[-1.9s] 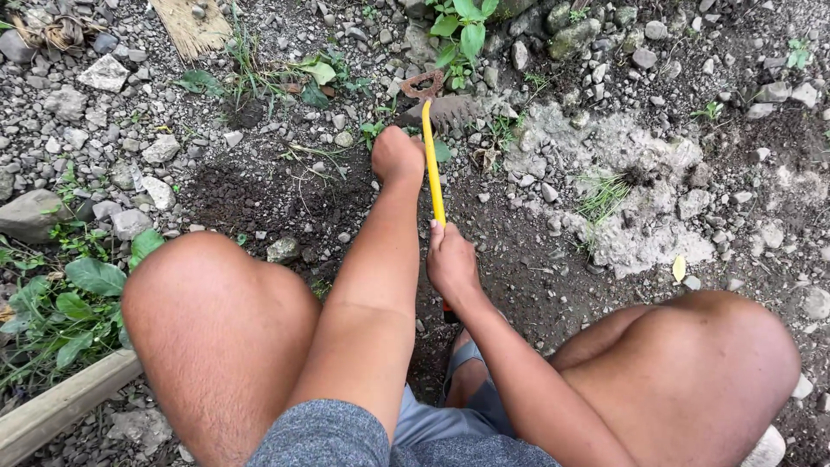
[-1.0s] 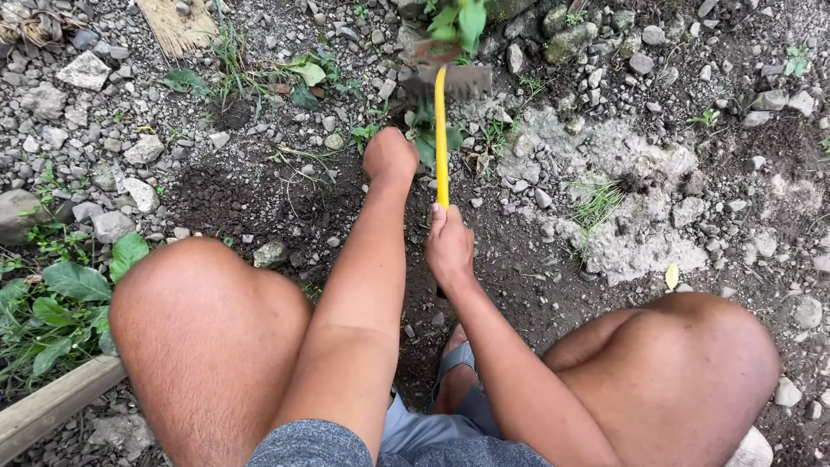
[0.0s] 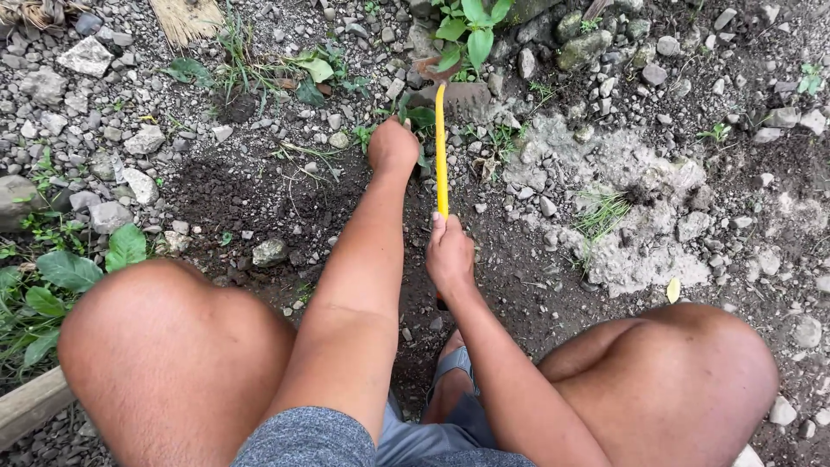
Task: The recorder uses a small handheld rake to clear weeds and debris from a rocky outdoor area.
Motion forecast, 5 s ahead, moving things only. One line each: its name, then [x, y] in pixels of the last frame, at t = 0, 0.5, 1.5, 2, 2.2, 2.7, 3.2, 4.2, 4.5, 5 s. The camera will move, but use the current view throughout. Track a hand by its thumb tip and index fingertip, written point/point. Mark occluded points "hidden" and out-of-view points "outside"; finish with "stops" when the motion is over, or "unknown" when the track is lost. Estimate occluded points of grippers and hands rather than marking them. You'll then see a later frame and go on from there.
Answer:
yellow-handled hand rake: [442, 182] [446, 183] [448, 193] [451, 199] [452, 208] [434, 173] [403, 146] [373, 149] [396, 178] [410, 156]
dark green broad-leaf weed: [415, 121] [406, 113] [407, 108] [413, 112] [418, 118] [399, 102] [178, 75] stops
left hand: [404, 122]/[401, 125] [405, 118]/[401, 135] [411, 122]/[409, 136] [414, 126]/[410, 131] [414, 133]/[411, 137] [390, 119]/[388, 123] [373, 113]/[378, 132] [374, 154]/[398, 172] [399, 190]/[417, 207] [410, 160]/[423, 176]
right hand: [437, 213]/[439, 230] [441, 215]/[446, 229] [444, 222]/[446, 236] [447, 225]/[447, 241] [448, 233]/[446, 253] [422, 205]/[418, 228] [410, 175]/[411, 193] [409, 234]/[406, 260] [433, 256]/[435, 271] [435, 211]/[426, 247]

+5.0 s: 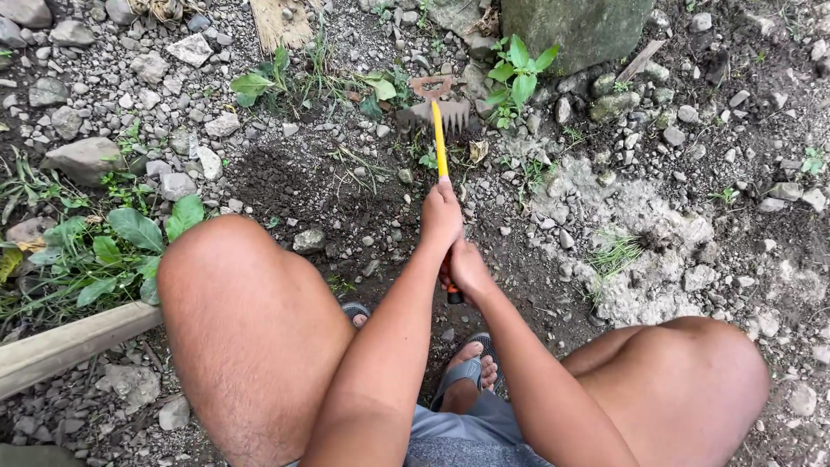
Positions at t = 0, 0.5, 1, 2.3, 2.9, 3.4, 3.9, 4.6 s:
yellow-handled hand rake: [444, 175] [459, 204] [462, 176] [475, 205] [533, 199] [526, 202] [443, 176] [497, 186]
dry brown leaf: [477, 150] [477, 150] [477, 150] hidden [468, 160] [479, 138] [364, 98] [364, 98]
left hand: [444, 178]/[451, 195] [460, 211]/[469, 231] [467, 186]/[467, 203] [430, 185]/[418, 159] [471, 175]/[470, 163] [472, 146]/[471, 138] [454, 151]/[445, 165] [498, 149]/[490, 163]
right hand: [459, 227]/[447, 258] [476, 265]/[458, 300] [472, 234]/[469, 242] [482, 244]/[486, 270] [518, 237]/[497, 259] [511, 242]/[489, 266] [447, 222]/[448, 243] [474, 220]/[479, 239]

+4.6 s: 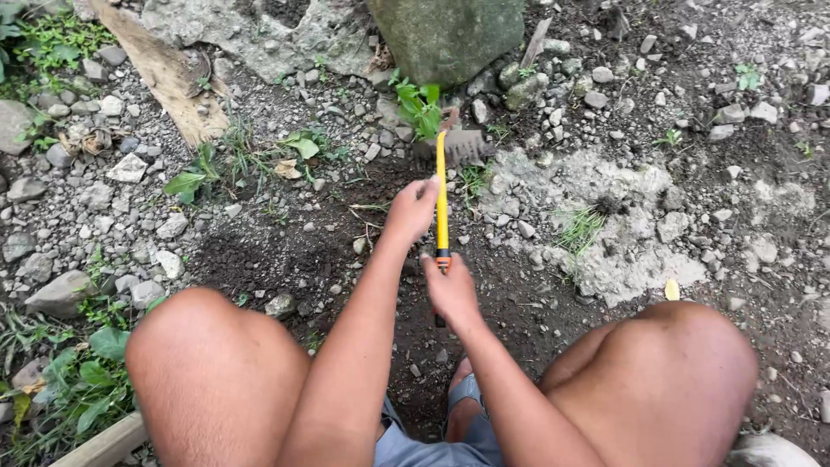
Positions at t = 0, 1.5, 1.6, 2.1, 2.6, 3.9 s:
yellow-handled hand rake: [442, 214] [485, 223] [511, 231] [571, 304] [568, 310] [385, 202]
grass clump with roots: [582, 227] [582, 227] [582, 227] [572, 237] [568, 212] [201, 159]
left hand: [433, 178]/[434, 191] [484, 205]/[482, 222] [511, 206]/[510, 230] [578, 264]/[576, 240] [560, 225]/[572, 220] [395, 190]/[394, 192]
right hand: [427, 255]/[439, 271] [457, 274]/[462, 283] [482, 281]/[484, 290] [509, 331]/[505, 346] [503, 331]/[498, 344] [383, 257]/[403, 262]

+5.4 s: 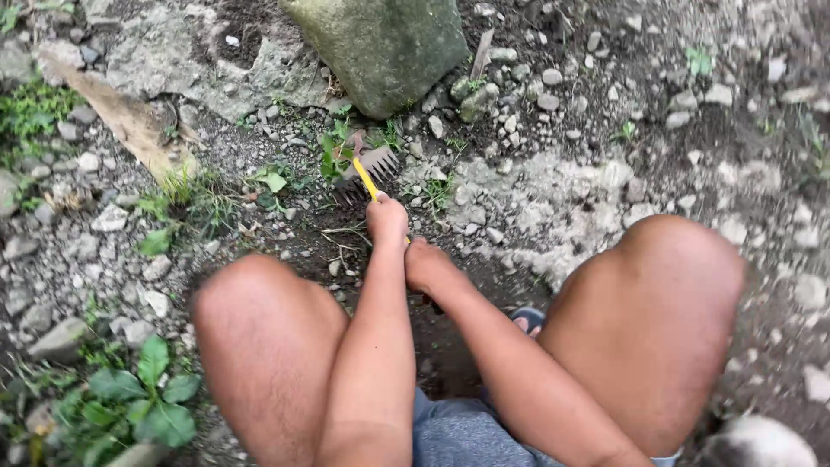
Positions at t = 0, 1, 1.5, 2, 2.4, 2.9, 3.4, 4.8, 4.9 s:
yellow-handled hand rake: [383, 208] [423, 197] [428, 188] [412, 199] [374, 200] [387, 164] [405, 214] outside outside
large mossy rock: [379, 47] [379, 47] [379, 47] [379, 47] [379, 47] [379, 47] [379, 47] outside outside
left hand: [379, 191]/[392, 205] [480, 204]/[499, 205] [454, 204]/[470, 201] [406, 209]/[433, 210] [350, 198]/[381, 191] [381, 165]/[401, 155] [385, 182]/[399, 197] [394, 83]/[360, 70] [392, 82]/[358, 69]
right hand: [402, 258]/[421, 249] [430, 216]/[460, 205] [436, 210]/[465, 200] [423, 229]/[450, 226] [417, 242]/[424, 229] [427, 195]/[434, 197] [439, 250]/[455, 254] [417, 82]/[456, 47] [416, 87]/[438, 59]

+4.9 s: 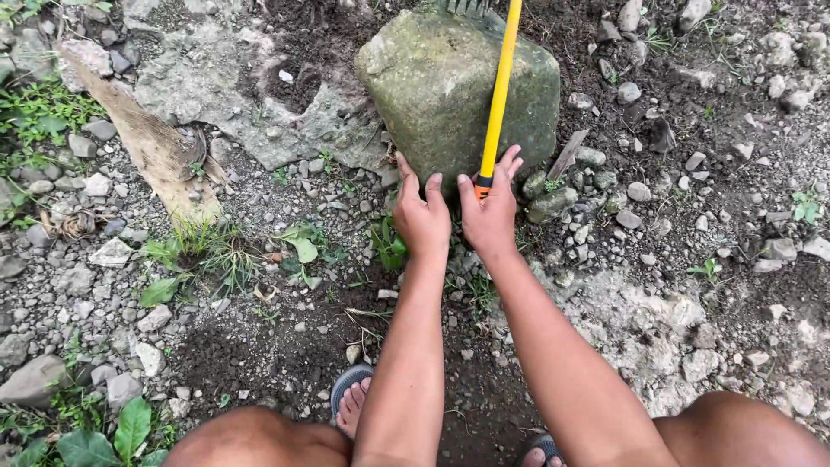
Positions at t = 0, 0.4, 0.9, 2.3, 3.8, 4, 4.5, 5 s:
yellow-handled hand rake: [502, 84] [563, 49] [645, 99] [415, 280] [417, 239] [410, 272] [435, 333] [385, 349]
bright green leafy plant: [388, 243] [388, 243] [388, 243] [388, 243] [361, 205] [346, 234] [346, 273] [334, 297]
large mossy rock: [460, 97] [496, 84] [533, 101] [521, 144] stops
left hand: [435, 175]/[398, 150] [519, 175]/[465, 155] [577, 213]/[526, 166] [441, 307]/[423, 293] [441, 273]/[425, 262] [421, 275]/[409, 278] [365, 287]/[323, 301] [333, 322]/[340, 322]
right hand: [461, 179]/[493, 155] [529, 118]/[560, 104] [594, 188]/[608, 194] [433, 333]/[436, 314] [439, 309]/[436, 298] [429, 322]/[431, 336] [457, 372]/[478, 382] [412, 388]/[433, 399]

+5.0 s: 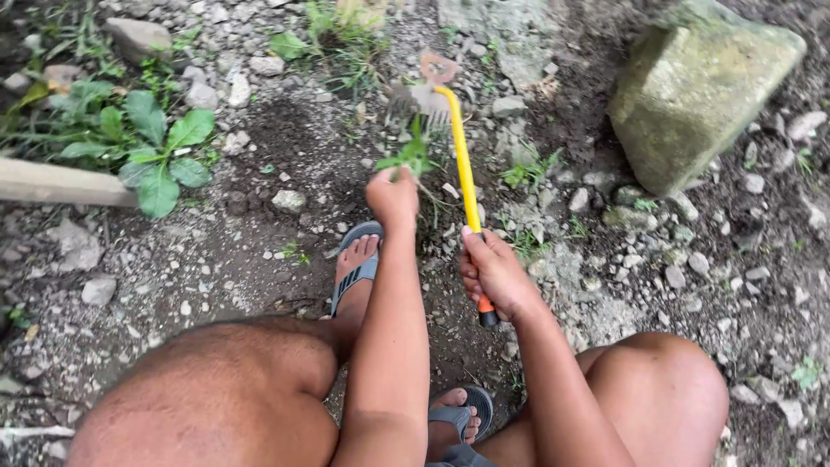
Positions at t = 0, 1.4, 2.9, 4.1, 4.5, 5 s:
yellow-handled hand rake: [467, 188] [527, 197] [463, 216] [512, 201] [485, 188] [460, 187]
bright green leafy plant: [410, 156] [358, 51] stops
bunch of dry grass stems: [434, 201] [434, 201] [434, 201] [458, 193] [398, 141] [395, 157]
left hand: [404, 166]/[406, 173] [530, 199]/[537, 221] [472, 214]/[473, 231] [456, 188]/[452, 186] [389, 131]/[388, 134] [384, 148]/[384, 150]
right hand: [464, 232]/[469, 254] [518, 264]/[530, 270] [485, 261]/[493, 269] [512, 246]/[514, 265] [488, 232]/[490, 253] [465, 231]/[473, 250]

